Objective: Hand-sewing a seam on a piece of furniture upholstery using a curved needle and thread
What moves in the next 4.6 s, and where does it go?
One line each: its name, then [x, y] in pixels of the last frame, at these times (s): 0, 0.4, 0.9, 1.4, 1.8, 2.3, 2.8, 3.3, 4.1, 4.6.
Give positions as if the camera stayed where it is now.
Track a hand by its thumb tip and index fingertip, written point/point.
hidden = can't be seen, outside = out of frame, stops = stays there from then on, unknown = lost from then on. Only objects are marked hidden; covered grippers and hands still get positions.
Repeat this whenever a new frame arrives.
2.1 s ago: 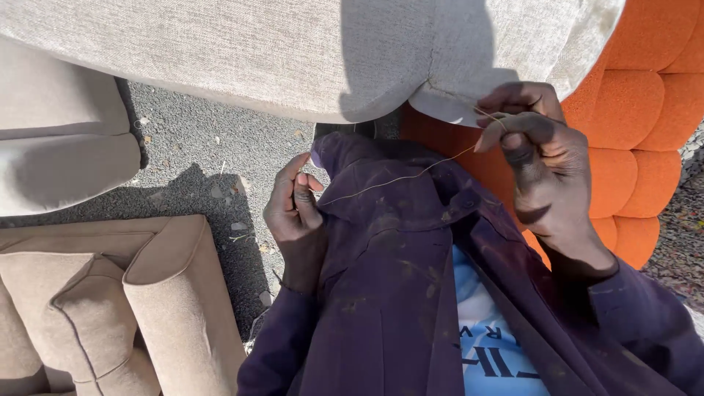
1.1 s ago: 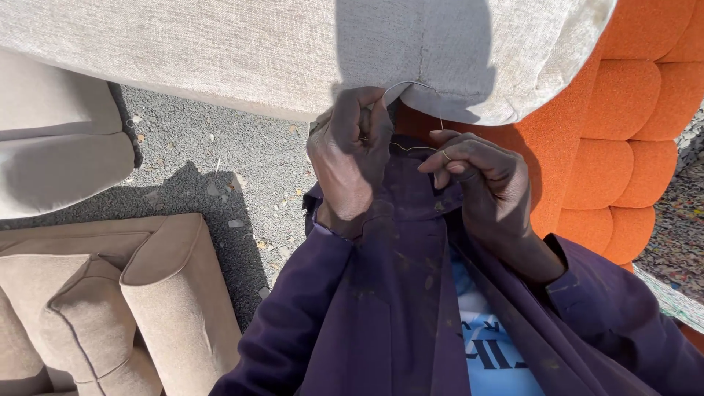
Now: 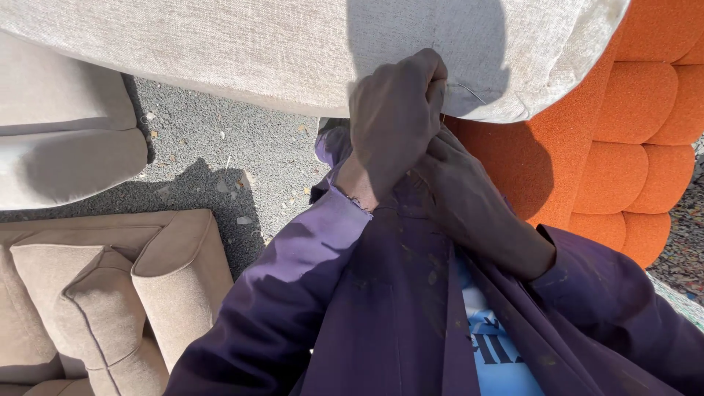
curved metal needle: [462, 88] [480, 101] [522, 113] [476, 95] [438, 80] [432, 85] [465, 95] [481, 109] [346, 187] [447, 83]
tan sewing thread: [442, 123] [541, 113] [443, 86] [426, 208] [452, 123] [445, 122] [448, 106] [451, 145] [456, 208] [458, 164]
left hand: [437, 81]/[438, 87] [437, 80]/[432, 76] [481, 131]/[504, 123] [280, 224]/[292, 222] [411, 100]/[407, 100] [407, 98]/[409, 106] [423, 94]/[429, 95] [462, 89]/[460, 79] [313, 182]/[324, 156] [417, 101]/[425, 102]
right hand: [411, 175]/[400, 165] [530, 45]/[519, 87] [515, 130]/[512, 174] [528, 125]/[502, 131] [450, 159]/[436, 161] [443, 161]/[433, 161] [451, 146]/[450, 145] [476, 102]/[501, 133] [560, 167]/[528, 167] [475, 231]/[441, 220]

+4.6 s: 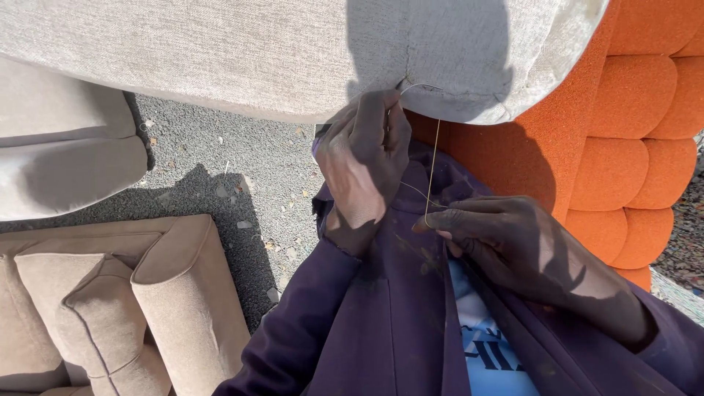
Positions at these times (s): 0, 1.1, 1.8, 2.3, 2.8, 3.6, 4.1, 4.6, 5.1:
curved metal needle: [419, 85] [448, 91] [516, 162] [295, 220] [335, 125] [420, 94] [430, 90] [425, 92] [432, 95]
tan sewing thread: [433, 165] [421, 136] [418, 90] [406, 203] [395, 122] [440, 114] [432, 133] [426, 135] [430, 141]
left hand: [390, 104]/[398, 104] [419, 97]/[409, 93] [483, 138]/[513, 126] [290, 224]/[302, 223] [348, 140]/[360, 136] [394, 111]/[398, 106] [404, 100]/[409, 98] [399, 104]/[408, 101] [409, 112]/[413, 107]
right hand: [453, 232]/[419, 221] [488, 84]/[497, 104] [529, 161]/[518, 180] [500, 120]/[475, 125] [463, 110]/[438, 126] [476, 148]/[448, 150] [446, 159]/[427, 160] [435, 160]/[417, 160] [440, 161]/[423, 168]

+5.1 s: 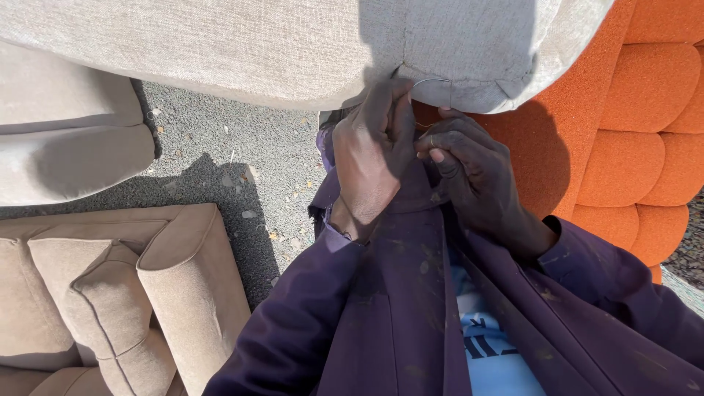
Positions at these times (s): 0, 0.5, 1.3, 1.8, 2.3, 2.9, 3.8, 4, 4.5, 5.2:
curved metal needle: [429, 78] [426, 76] [434, 71] [473, 125] [414, 160] [435, 80] [472, 74] [467, 78] [530, 150] [344, 139]
tan sewing thread: [427, 126] [432, 119] [440, 106] [444, 115] [447, 125] [457, 154] [454, 114] [446, 97] [385, 113] [441, 191]
left hand: [405, 96]/[410, 91] [403, 96]/[406, 85] [402, 93]/[393, 74] [461, 96]/[473, 77] [438, 182]/[450, 190] [411, 106]/[412, 101] [443, 86]/[440, 89] [427, 82]/[417, 99] [507, 110]/[524, 100] [327, 153]/[337, 140]
right hand: [436, 147]/[419, 155] [440, 149]/[419, 151] [434, 210]/[421, 198] [468, 103]/[486, 143] [490, 109]/[429, 117] [451, 223]/[439, 216] [436, 216]/[433, 193] [531, 57]/[527, 78] [532, 124]/[525, 168] [482, 209]/[462, 209]

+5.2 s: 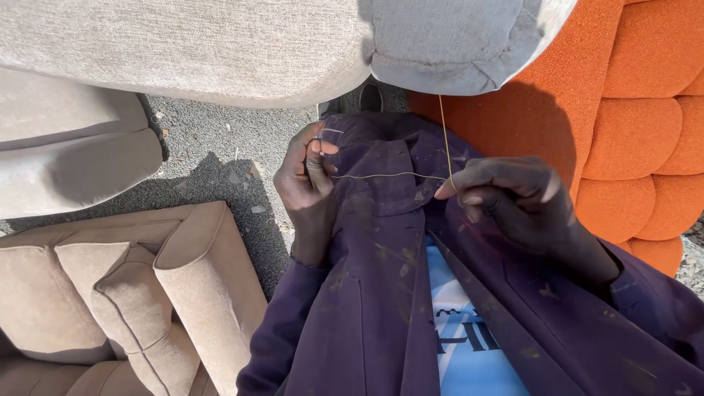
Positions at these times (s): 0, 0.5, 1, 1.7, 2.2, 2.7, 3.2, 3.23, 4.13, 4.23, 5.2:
curved metal needle: [327, 130] [403, 61] [399, 60] [445, 65] [469, 73] [392, 127] [353, 104] [371, 89] [406, 64] [408, 63] [475, 169]
tan sewing thread: [424, 176] [423, 135] [420, 129] [429, 85] [429, 89] [429, 93] [438, 142] [447, 132] [435, 113] [434, 114] [453, 92]
left hand: [310, 145]/[320, 131] [384, 79]/[377, 75] [376, 84]/[382, 88] [416, 73]/[424, 77] [440, 68]/[423, 56] [406, 130]/[429, 136] [331, 127]/[336, 113] [349, 119]/[351, 104] [378, 86]/[387, 84] [387, 78]/[397, 77] [447, 165]/[490, 148]
right hand: [461, 192]/[441, 193] [429, 191]/[417, 192] [424, 187]/[416, 191] [424, 139]/[427, 137] [460, 68]/[499, 112] [470, 91]/[446, 119] [492, 154]/[467, 160] [483, 161]/[458, 167] [448, 177]/[428, 175] [444, 173]/[427, 172] [480, 103]/[440, 109]

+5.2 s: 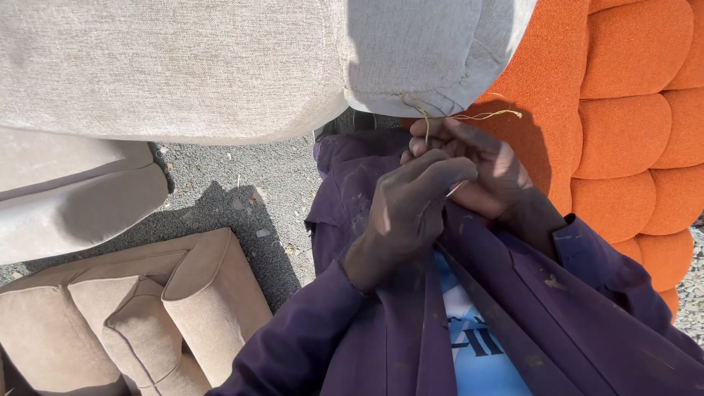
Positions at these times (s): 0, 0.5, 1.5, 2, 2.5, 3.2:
curved metal needle: [455, 188] [365, 130] [389, 100] [448, 91] [517, 108] [409, 90]
tan sewing thread: [429, 119] [440, 138] [421, 142] [418, 94] [406, 95] [451, 123]
left hand: [430, 186]/[467, 168] [337, 148]/[346, 129] [365, 120]/[374, 123] [405, 104]/[398, 113] [514, 117]/[519, 125] [372, 118]/[382, 103]
right hand: [455, 127]/[419, 134] [503, 151]/[479, 156] [433, 172]/[416, 171] [416, 192]/[407, 179] [435, 185]/[422, 191] [491, 150]/[461, 151]

